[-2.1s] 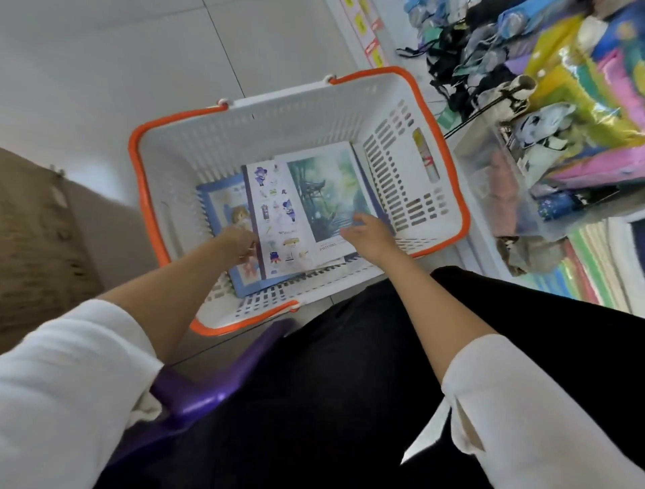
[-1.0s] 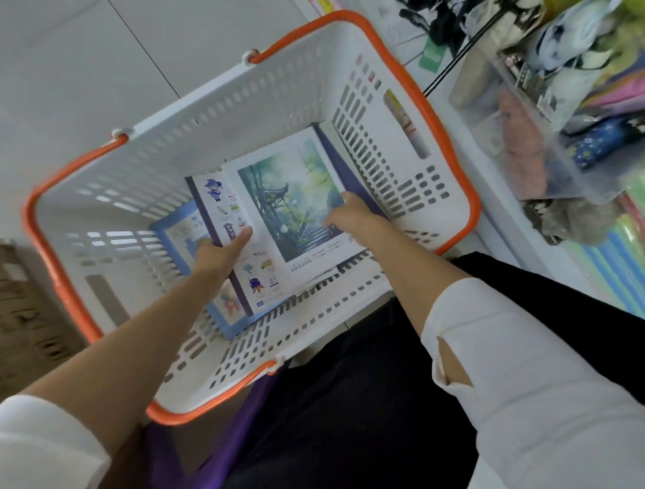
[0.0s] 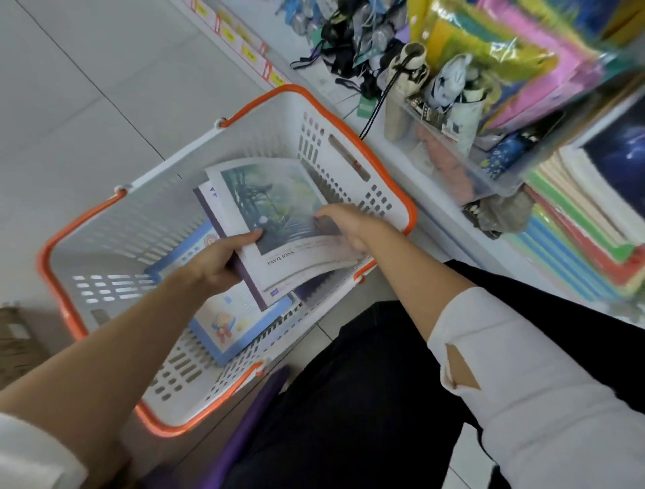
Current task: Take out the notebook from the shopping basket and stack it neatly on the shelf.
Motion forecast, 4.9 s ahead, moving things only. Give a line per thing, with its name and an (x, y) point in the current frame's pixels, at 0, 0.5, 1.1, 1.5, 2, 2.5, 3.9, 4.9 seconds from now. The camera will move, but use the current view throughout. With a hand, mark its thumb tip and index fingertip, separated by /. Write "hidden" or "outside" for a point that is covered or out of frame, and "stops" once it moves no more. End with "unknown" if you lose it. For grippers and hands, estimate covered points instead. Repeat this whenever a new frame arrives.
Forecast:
notebook with green forest cover: (282, 222) (339, 176) outside outside hidden hidden hidden hidden
white cartoon notebook with purple spine: (237, 252) (341, 267) hidden hidden hidden hidden hidden hidden
left hand: (262, 239)/(268, 236) (296, 178)/(305, 191) outside outside unknown
right hand: (314, 216)/(319, 215) (384, 182)/(382, 166) outside outside unknown

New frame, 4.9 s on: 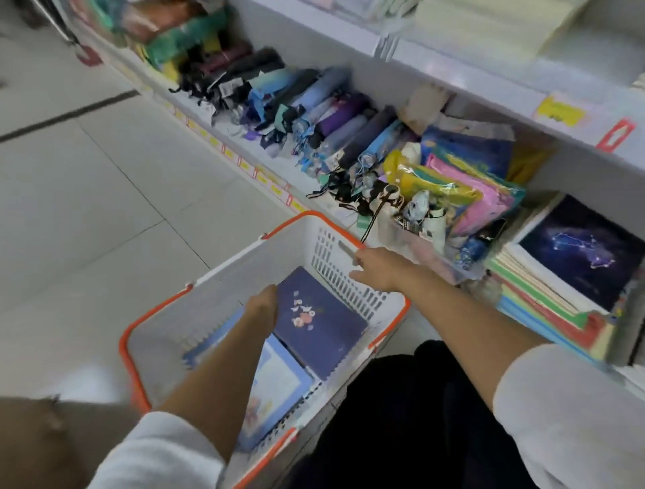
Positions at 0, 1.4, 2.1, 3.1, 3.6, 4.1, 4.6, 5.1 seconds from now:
navy floral notebook: (314, 321) (307, 318) (297, 324) (252, 364) (301, 305) (451, 190) outside outside
light blue cartoon notebook: (264, 381) (253, 360) (250, 371) (260, 424) (333, 374) hidden hidden hidden
left hand: (274, 294)/(271, 305) (226, 370)/(210, 369) (221, 377)/(208, 376) (221, 355)/(225, 359) (266, 283)/(274, 286) (383, 154)/(385, 145) outside outside
right hand: (350, 273)/(356, 262) (328, 332)/(344, 306) (329, 339)/(342, 333) (297, 355)/(292, 356) (335, 293)/(331, 293) (518, 201)/(522, 148) outside outside

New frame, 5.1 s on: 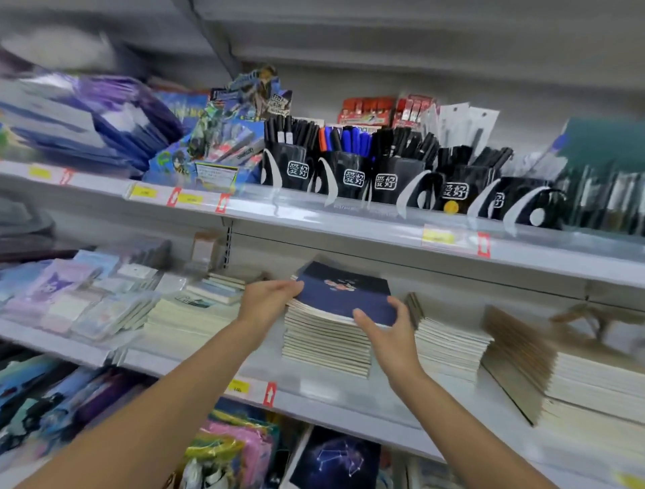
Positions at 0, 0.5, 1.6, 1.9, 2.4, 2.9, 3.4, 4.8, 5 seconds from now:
navy floral notebook: (343, 292) (343, 280) (336, 274) stops
mint notebook with man in dark coat: outside outside outside outside outside outside outside outside (164, 465)
left hand: (300, 291)/(297, 287) (309, 290)/(301, 272) (257, 356)/(248, 356) outside outside outside outside outside (68, 459)/(75, 458)
right hand: (357, 309)/(384, 296) (352, 302)/(368, 292) (319, 353)/(323, 340) (230, 449)/(232, 464) outside outside outside outside (220, 455)/(225, 467)

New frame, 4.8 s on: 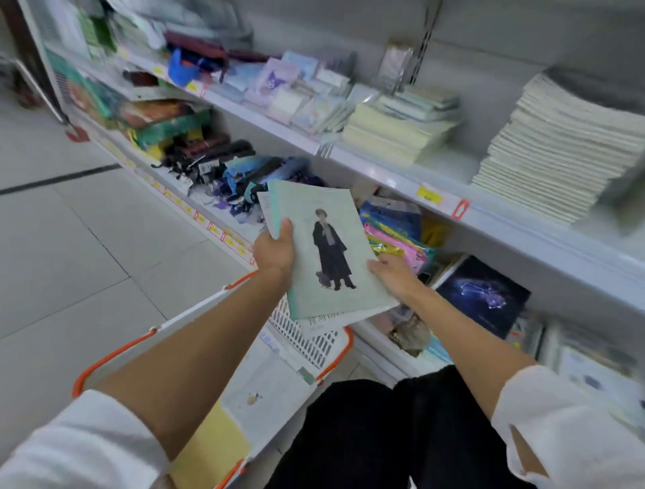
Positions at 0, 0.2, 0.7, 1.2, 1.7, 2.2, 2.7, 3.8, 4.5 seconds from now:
mint notebook with man in dark coat: (328, 250) (367, 233) (547, 149) (611, 100) (599, 104) (589, 92) (585, 91) hidden hidden
left hand: (284, 219)/(284, 229) (321, 200)/(319, 205) (520, 118)/(508, 126) (557, 99)/(557, 75) (574, 102)/(555, 84) (559, 90)/(552, 73) (549, 94)/(541, 71) (254, 291)/(258, 292) (215, 414)/(214, 419)
right hand: (367, 263)/(362, 272) (422, 234)/(422, 245) outside/(630, 164) outside outside (629, 103)/outside (618, 107)/outside (307, 293)/(304, 291) (285, 368)/(287, 364)

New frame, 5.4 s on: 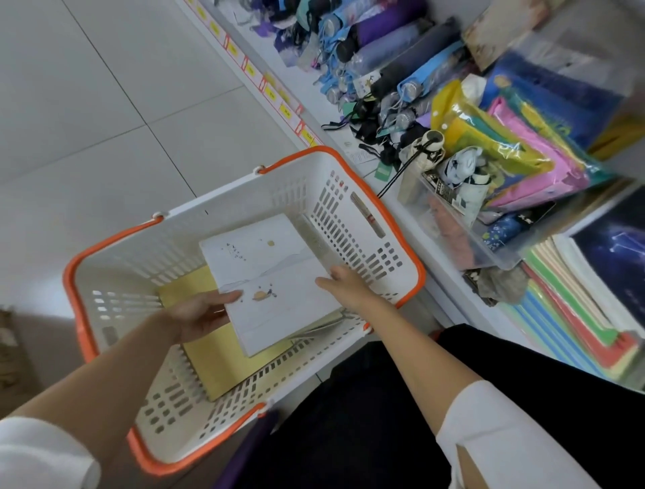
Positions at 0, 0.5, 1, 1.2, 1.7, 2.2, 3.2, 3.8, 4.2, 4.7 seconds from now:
white notebook with small illustration: (270, 282) (261, 282) (310, 238) (369, 212) outside hidden hidden hidden hidden hidden
left hand: (241, 295)/(247, 296) (235, 288)/(236, 282) (258, 247)/(276, 241) (306, 212)/(320, 209) outside unknown
right hand: (315, 280)/(325, 272) (315, 276)/(328, 265) (367, 241)/(363, 229) (440, 227)/(441, 194) unknown

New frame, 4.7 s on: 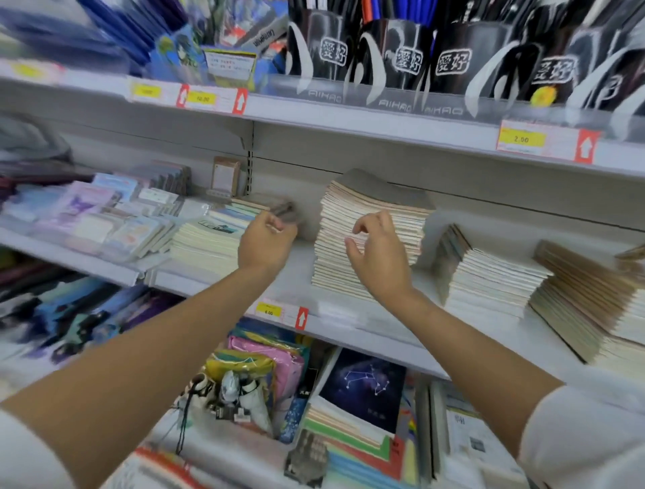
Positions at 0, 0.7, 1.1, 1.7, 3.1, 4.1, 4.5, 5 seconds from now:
white and green DREAM notebook: outside outside outside outside outside outside outside (161, 414)
left hand: (293, 229)/(284, 232) outside outside outside outside outside outside (119, 413)/(114, 399)
right hand: (347, 241)/(354, 236) outside outside outside outside outside outside (221, 407)/(212, 370)

